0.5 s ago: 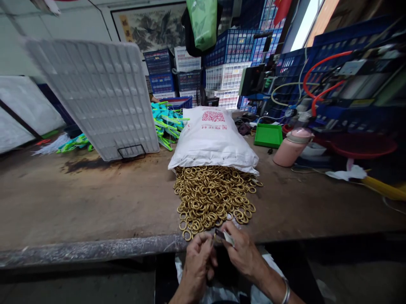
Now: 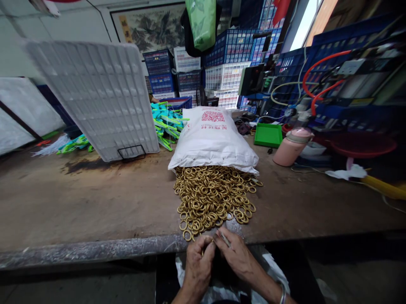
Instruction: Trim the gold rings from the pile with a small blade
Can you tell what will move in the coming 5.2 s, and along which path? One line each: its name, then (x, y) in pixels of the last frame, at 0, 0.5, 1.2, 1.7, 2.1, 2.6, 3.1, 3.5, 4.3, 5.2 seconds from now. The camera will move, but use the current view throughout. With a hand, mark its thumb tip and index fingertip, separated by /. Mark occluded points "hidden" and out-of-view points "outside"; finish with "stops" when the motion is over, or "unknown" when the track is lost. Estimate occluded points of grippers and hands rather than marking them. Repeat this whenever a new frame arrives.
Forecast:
small blade with white-wrapped handle: (225, 240) (225, 236) (218, 244) (226, 235) (220, 244) (258, 213) (250, 211) (242, 219) (222, 232) (222, 234)
gold ring: (214, 239) (214, 240) (208, 240) (211, 243) (208, 247) (204, 246) (205, 250) hidden hidden hidden
gold ring: hidden hidden hidden hidden hidden hidden hidden (235, 217) (210, 243) (208, 242)
left hand: (216, 241)/(218, 252) (213, 237)/(214, 251) (212, 237)/(211, 249) (210, 244)/(212, 252) (210, 248)/(211, 257) (203, 241)/(210, 255) (207, 244)/(207, 242) (206, 238)/(206, 247) (208, 237)/(211, 249) (208, 238)/(206, 251)
right hand: (214, 234)/(218, 245) (216, 231)/(218, 243) (226, 252)/(215, 246) (231, 241)/(222, 238) (224, 249)/(216, 250) (257, 217)/(253, 216) (252, 213)/(250, 212) (241, 221)/(237, 219) (212, 231)/(215, 248) (214, 231)/(217, 243)

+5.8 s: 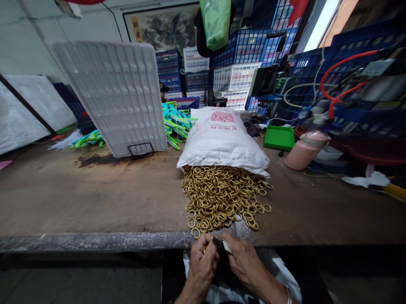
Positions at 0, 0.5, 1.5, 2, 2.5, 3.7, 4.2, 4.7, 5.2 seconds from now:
small blade with white-wrapped handle: (225, 245) (232, 248) (246, 254) (267, 231) (254, 216) (235, 222) (240, 235) (233, 246) (222, 257)
gold ring: (212, 241) (218, 244) (218, 253) (228, 266) hidden hidden hidden hidden hidden
gold ring: hidden hidden hidden hidden hidden (226, 230) (229, 241) (220, 251) (211, 255)
left hand: (217, 238)/(214, 249) (219, 246)/(217, 259) (218, 251)/(216, 262) (228, 256)/(226, 268) (231, 270)/(230, 266) (228, 232)/(234, 241) (231, 238)/(233, 255) (221, 251)/(224, 262) (213, 255)/(215, 267)

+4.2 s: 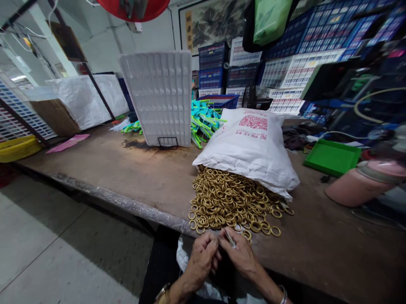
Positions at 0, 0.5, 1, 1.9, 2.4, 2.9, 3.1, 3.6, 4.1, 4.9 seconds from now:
small blade with white-wrapped handle: (230, 239) (220, 245) (208, 250) (207, 238) (204, 226) (205, 223) (207, 224) (211, 226) (204, 228) (211, 233)
gold ring: (218, 239) (207, 243) (197, 242) (195, 270) (193, 257) (192, 246) (192, 243) (190, 245) (188, 247) hidden
left hand: (218, 237)/(218, 252) (205, 242)/(206, 252) (198, 242)/(198, 252) (191, 266)/(191, 283) unknown
right hand: (219, 236)/(222, 243) (213, 242)/(213, 251) (211, 254)/(205, 254) (216, 249)/(205, 236) (212, 235)/(205, 215) (213, 233)/(205, 218) (214, 231)/(206, 215) (211, 228)/(205, 220) (209, 234)/(202, 223) (203, 230)/(203, 235)

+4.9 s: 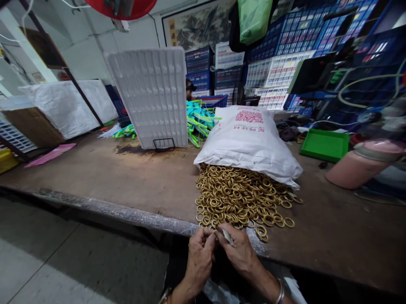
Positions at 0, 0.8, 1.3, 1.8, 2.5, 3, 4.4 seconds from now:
small blade with white-wrapped handle: (226, 236) (229, 235) (227, 236) (229, 239) (225, 246) (216, 231) (219, 238)
gold ring: (215, 233) (214, 237) (213, 240) (214, 241) (219, 259) (202, 253) hidden
left hand: (216, 232)/(216, 241) (215, 235)/(216, 245) (214, 240)/(215, 253) (211, 241)/(212, 251) (216, 257)/(215, 269) (201, 245)/(206, 246) (211, 243)/(214, 250)
right hand: (217, 232)/(217, 239) (216, 233)/(217, 239) (214, 237)/(215, 244) (220, 237)/(220, 247) (231, 251)/(222, 248) (220, 233)/(217, 229) (212, 236)/(214, 244)

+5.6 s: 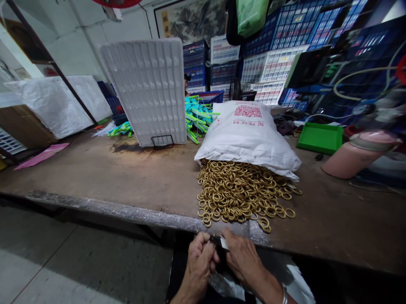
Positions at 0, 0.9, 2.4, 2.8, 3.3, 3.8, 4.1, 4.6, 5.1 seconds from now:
small blade with white-wrapped handle: (223, 242) (215, 222) (235, 223) (231, 226) (231, 223) (232, 221) (234, 220) (229, 232) (234, 224)
gold ring: (211, 239) (203, 254) hidden hidden hidden hidden hidden hidden hidden
gold ring: hidden hidden (222, 220) (220, 223) (220, 222) (220, 223) (222, 225) (220, 224) (223, 231)
left hand: (215, 238)/(214, 249) (203, 241)/(208, 249) (222, 219)/(222, 224) (221, 221)/(219, 230) (220, 221)/(220, 229) (221, 220)/(222, 230) (221, 222)/(222, 233) (220, 222)/(219, 231) (224, 228)/(222, 238)
right hand: (232, 250)/(221, 239) (225, 227)/(218, 222) (224, 219)/(224, 228) (221, 222)/(226, 233) (223, 221)/(222, 225) (222, 217)/(227, 229) (223, 216)/(226, 227) (236, 241)/(224, 236) (240, 231)/(232, 227)

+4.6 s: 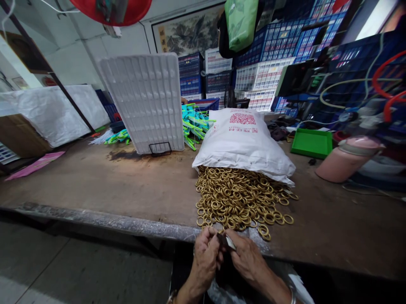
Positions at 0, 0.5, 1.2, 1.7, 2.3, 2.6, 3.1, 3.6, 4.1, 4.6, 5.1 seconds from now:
small blade with white-wrapped handle: (229, 241) (234, 232) (231, 239) (239, 229) (236, 235) (235, 237) (231, 231) (231, 230) (231, 234) (228, 239) (274, 206)
gold ring: (219, 233) (223, 241) (219, 238) (215, 256) hidden hidden hidden hidden hidden hidden hidden
gold ring: hidden hidden hidden (223, 232) (220, 238) (219, 240) (217, 241) (217, 241) (216, 241) (219, 233) (207, 249)
left hand: (220, 232)/(219, 241) (223, 238)/(222, 248) (218, 235)/(219, 244) (218, 232)/(224, 239) (217, 233)/(218, 244) (220, 235)/(220, 244) (220, 237)/(220, 245) (218, 235)/(219, 243) (216, 240)/(214, 239) (215, 241)/(213, 234) (206, 243)/(205, 244)
right hand: (237, 251)/(225, 246) (241, 240)/(232, 236) (221, 235)/(223, 245) (223, 227)/(228, 242) (223, 232)/(228, 245) (224, 232)/(227, 243) (220, 227)/(223, 238) (218, 226)/(223, 240) (219, 230)/(224, 243) (223, 234)/(223, 241) (262, 201)/(265, 212)

